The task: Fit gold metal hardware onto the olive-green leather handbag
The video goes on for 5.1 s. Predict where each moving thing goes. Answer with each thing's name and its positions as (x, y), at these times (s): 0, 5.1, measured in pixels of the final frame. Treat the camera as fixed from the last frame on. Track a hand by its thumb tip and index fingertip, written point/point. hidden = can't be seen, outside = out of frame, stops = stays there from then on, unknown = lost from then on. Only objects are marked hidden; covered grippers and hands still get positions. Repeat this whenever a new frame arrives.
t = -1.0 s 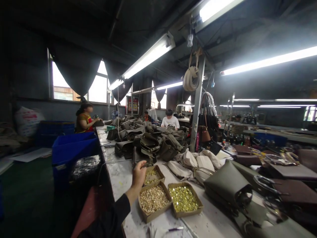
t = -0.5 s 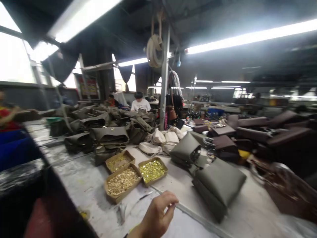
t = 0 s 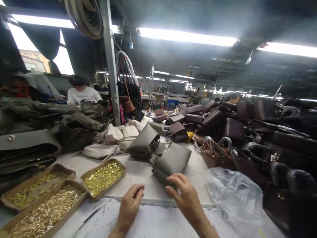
olive-green leather handbag: (172, 164) (148, 215)
left hand: (143, 191)/(145, 190) (134, 180)/(128, 179)
right hand: (168, 187)/(167, 181) (188, 228)/(184, 189)

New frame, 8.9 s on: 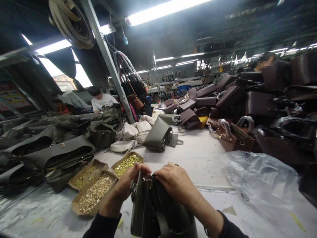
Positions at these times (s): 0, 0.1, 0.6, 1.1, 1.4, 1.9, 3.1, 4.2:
olive-green leather handbag: (159, 208) (158, 209) (157, 214) (161, 216) (161, 217) (168, 219) (148, 212) hidden
left hand: (140, 163)/(150, 173) (138, 164)/(150, 172) (132, 210)/(135, 199) unknown
right hand: (157, 178)/(154, 180) (155, 183)/(153, 183) (171, 180)/(169, 184) (166, 190)/(166, 190) (167, 193)/(162, 191) (168, 190)/(166, 189) (125, 168)/(125, 169) (128, 170)/(126, 172)

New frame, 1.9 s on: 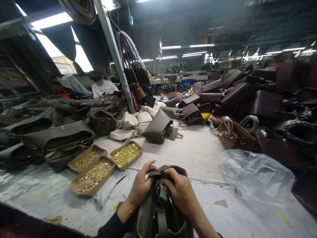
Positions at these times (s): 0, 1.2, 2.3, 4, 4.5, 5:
olive-green leather handbag: (162, 206) (144, 198) hidden hidden hidden (140, 201)
left hand: (153, 176)/(157, 164) (173, 181)/(168, 180) unknown
right hand: (165, 180)/(163, 179) (124, 156)/(124, 156) (126, 158)/(124, 160) unknown

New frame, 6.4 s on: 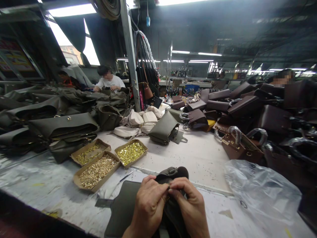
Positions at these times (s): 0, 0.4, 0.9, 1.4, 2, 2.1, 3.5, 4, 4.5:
olive-green leather handbag: (158, 207) (153, 203) (156, 207) (162, 200) (169, 209) (171, 212) (170, 214) (170, 215) (172, 212)
left hand: (165, 190)/(172, 191) (166, 192)/(171, 194) (155, 182)/(159, 172) (171, 175)/(174, 158) (170, 171)/(177, 163) (171, 172)/(178, 166) (177, 167)/(176, 165) (174, 169)/(172, 170) (174, 169)/(172, 169)
right hand: (172, 188)/(172, 191) (171, 192)/(169, 191) (170, 201)/(164, 208) (174, 217)/(175, 228) (169, 207)/(169, 206) (171, 206)/(171, 205) (180, 182)/(176, 182) (181, 176)/(180, 177) (174, 177)/(173, 176)

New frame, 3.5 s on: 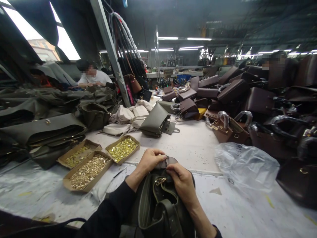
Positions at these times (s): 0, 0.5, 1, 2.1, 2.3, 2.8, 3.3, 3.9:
left hand: (167, 157)/(167, 156) (164, 160)/(163, 161) stops
right hand: (170, 171)/(166, 171) (172, 165)/(171, 166) (164, 167)/(163, 167) (164, 167)/(165, 168) (164, 166)/(165, 168) stops

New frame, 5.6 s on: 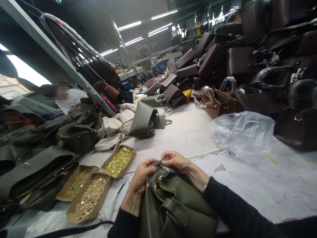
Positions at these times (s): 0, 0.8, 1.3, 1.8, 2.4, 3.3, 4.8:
olive-green leather handbag: (174, 206) (174, 208) (175, 208) (177, 208) (162, 204) (154, 198) (153, 190)
left hand: (159, 169)/(156, 162) (159, 177)/(156, 162) (159, 171)/(157, 162) (155, 173)/(154, 164) (153, 191)/(155, 185) (154, 194)/(154, 188) (151, 194)/(153, 188)
right hand: (161, 166)/(163, 161) (161, 165)/(165, 160) (160, 164)/(165, 160) (158, 171)/(160, 160) (163, 181)/(159, 187) (163, 186)/(156, 184) (159, 184)/(155, 183)

